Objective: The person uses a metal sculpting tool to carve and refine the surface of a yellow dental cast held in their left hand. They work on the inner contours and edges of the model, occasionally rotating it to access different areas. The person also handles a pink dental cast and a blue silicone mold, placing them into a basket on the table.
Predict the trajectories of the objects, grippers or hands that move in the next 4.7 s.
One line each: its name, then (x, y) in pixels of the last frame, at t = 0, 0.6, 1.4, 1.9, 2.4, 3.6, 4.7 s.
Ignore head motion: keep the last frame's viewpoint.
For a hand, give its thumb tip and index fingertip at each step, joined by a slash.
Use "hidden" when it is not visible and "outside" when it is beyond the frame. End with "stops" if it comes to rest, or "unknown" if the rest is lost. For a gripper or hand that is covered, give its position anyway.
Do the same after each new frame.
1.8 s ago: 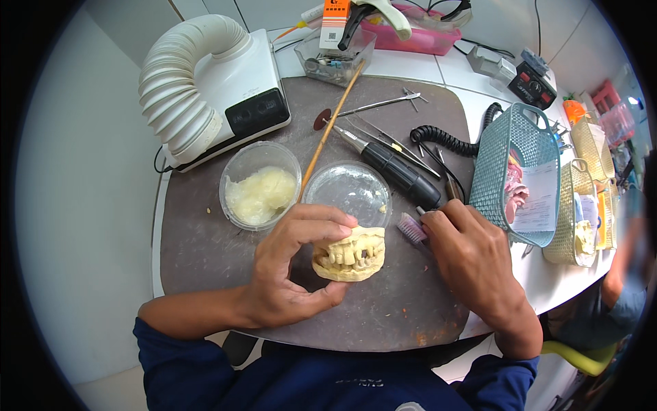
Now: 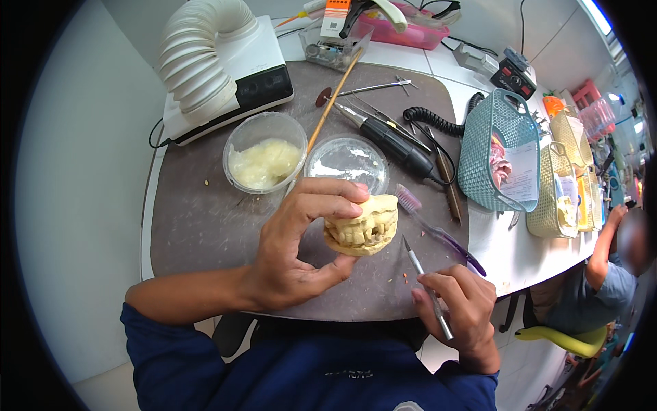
yellow upper and lower dental cast pair: (361, 226) (370, 253) (378, 248) (377, 256) (367, 261) stops
metal sculpting knife: (429, 291) (463, 300) (420, 312) (422, 312) (414, 317) (409, 313) (407, 314)
left hand: (354, 256)/(356, 213) (360, 277)/(364, 226) (361, 274)/(380, 236) (365, 284)/(384, 241) (366, 288)/(382, 243) stops
right hand: (416, 289)/(429, 285) (446, 324)/(463, 290) (393, 307)/(414, 294) (393, 307)/(415, 298) (386, 304)/(414, 298) (386, 304)/(407, 298) (385, 305)/(403, 300)

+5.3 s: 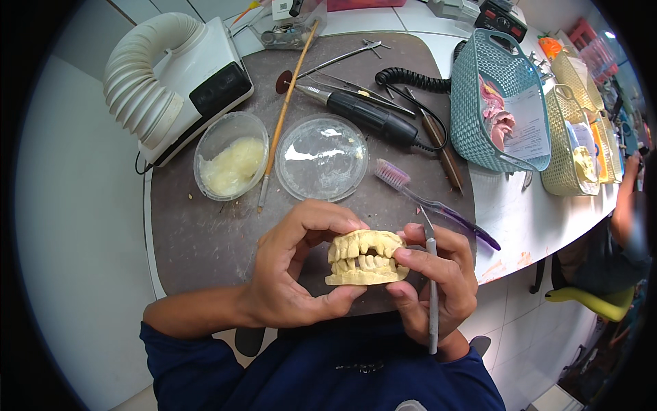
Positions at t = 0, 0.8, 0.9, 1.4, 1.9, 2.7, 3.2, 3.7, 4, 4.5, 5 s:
yellow upper and lower dental cast pair: (365, 258) (363, 263) (360, 262) (366, 262) (368, 258) (366, 255) (368, 254) (373, 244) (373, 243) (375, 238) (381, 245)
metal sculpting knife: (433, 282) (432, 283) (434, 284) (448, 276) (450, 270) (442, 274) (441, 284) (430, 283) stops
left hand: (360, 293)/(353, 225) (358, 295)/(358, 228) (358, 290)/(351, 217) (362, 287)/(362, 222) (355, 291)/(343, 242) (353, 284)/(347, 236) (353, 283)/(344, 233) (357, 260)/(331, 196) (351, 254)/(336, 208) (359, 256)/(360, 203) (360, 266)/(364, 212)
right hand: (376, 286)/(400, 249) (374, 296)/(398, 254) (378, 297)/(402, 257) (402, 270)/(420, 254) (408, 259)/(417, 249) (394, 268)/(410, 252) (380, 289)/(409, 256) (365, 285)/(412, 258) (372, 283)/(412, 261) (370, 277)/(414, 256) (364, 293)/(426, 256)

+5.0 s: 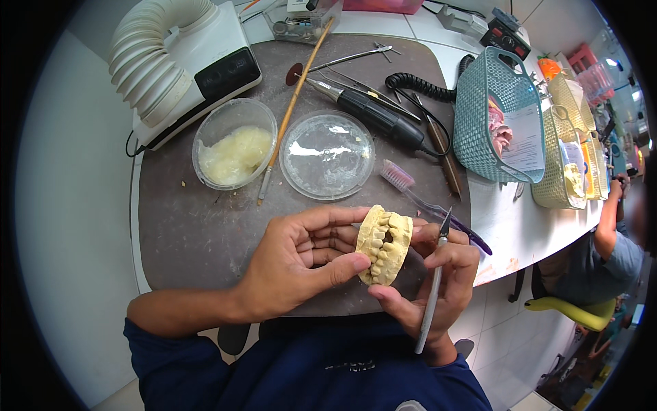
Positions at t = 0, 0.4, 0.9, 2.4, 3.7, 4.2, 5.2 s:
yellow upper and lower dental cast pair: (384, 245) (386, 245) (382, 241) (359, 257) stops
metal sculpting knife: (435, 283) (439, 284) (430, 289) (418, 314) (409, 315) (412, 315) (415, 321)
left hand: (363, 264)/(366, 211) (367, 262)/(371, 209) (377, 280)/(375, 204) (366, 278)/(370, 222) (365, 279)/(359, 224) (366, 278)/(360, 223) (368, 277)/(369, 222)
right hand: (364, 292)/(428, 257) (367, 294)/(432, 258) (361, 290)/(423, 269) (389, 301)/(415, 295) (382, 299)/(408, 295) (383, 300)/(411, 295) (390, 304)/(413, 300)

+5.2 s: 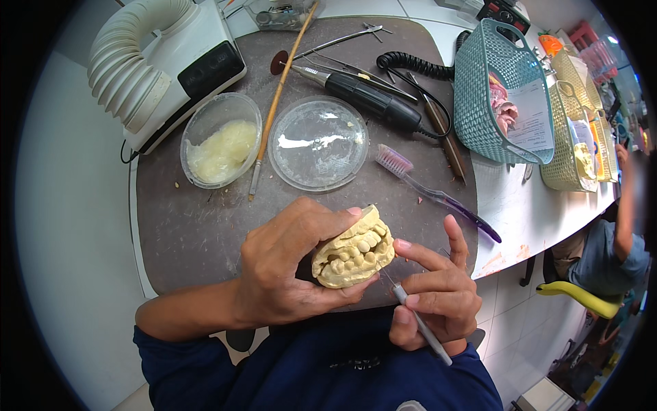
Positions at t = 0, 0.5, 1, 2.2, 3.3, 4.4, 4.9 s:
yellow upper and lower dental cast pair: (354, 251) (356, 249) (353, 253) (360, 248) (521, 84) (510, 78) (510, 78)
metal sculpting knife: (417, 319) (417, 317) (406, 310) (424, 262) (490, 288) (486, 185) (477, 170)
left hand: (367, 271)/(362, 213) (363, 270)/(359, 216) (368, 278)/(360, 218) (364, 273)/(368, 217) (507, 89)/(524, 73) (335, 250)/(366, 237) (335, 244)/(347, 230)
right hand: (390, 300)/(415, 296) (389, 298)/(414, 295) (380, 301)/(396, 301) (365, 285)/(403, 228) (496, 279)/(515, 270) (518, 221)/(519, 210) (510, 233)/(518, 231)

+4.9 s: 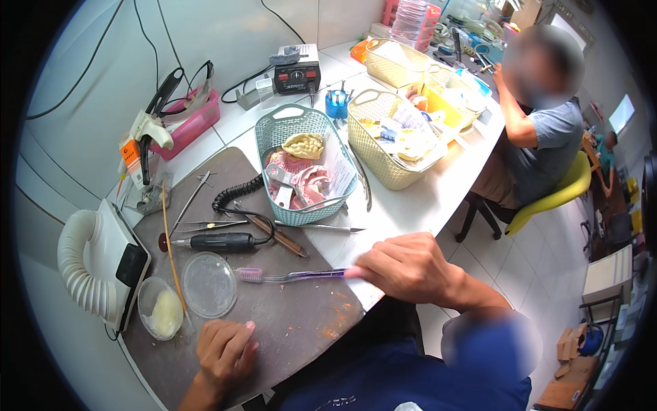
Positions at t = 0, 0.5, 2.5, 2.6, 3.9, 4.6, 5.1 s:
metal sculpting knife: (328, 227) (328, 227) (354, 333) (356, 334) (338, 335) stops
yellow single-arch dental cast: (413, 147) (413, 147) (276, 325) (276, 326) (297, 345) stops
left hand: (254, 340)/(251, 329) (239, 335)/(239, 323) (229, 315)/(258, 294) (229, 315)/(259, 295) (232, 322)/(279, 325) (235, 323)/(281, 325) (237, 322)/(281, 323)
right hand: (364, 263)/(368, 258) (423, 148)/(431, 141) (334, 327)/(331, 323) (335, 329)/(332, 324) (301, 337)/(306, 332) stops

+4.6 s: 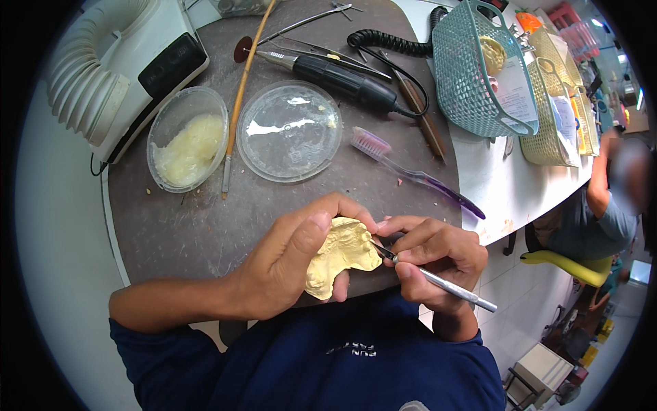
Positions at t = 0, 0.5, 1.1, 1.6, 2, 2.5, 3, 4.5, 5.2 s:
yellow single-arch dental cast: (340, 255) (343, 254) (341, 263) (340, 263) (341, 264) (342, 263) (341, 264) (346, 239) (339, 248)
left hand: (331, 208)/(369, 231) (341, 208)/(372, 229) (354, 207)/(373, 242) (353, 206)/(375, 243) (354, 203)/(377, 244) (355, 205)/(378, 243) (352, 202)/(377, 244) (332, 188)/(373, 204) (331, 185)/(378, 225)
right hand: (393, 262)/(406, 258) (401, 265)/(409, 258) (397, 264)/(410, 258) (394, 264)/(409, 262) (397, 263)/(411, 260) (404, 268)/(414, 261) (397, 264)/(411, 261) (404, 258)/(418, 244) (399, 273)/(414, 265)

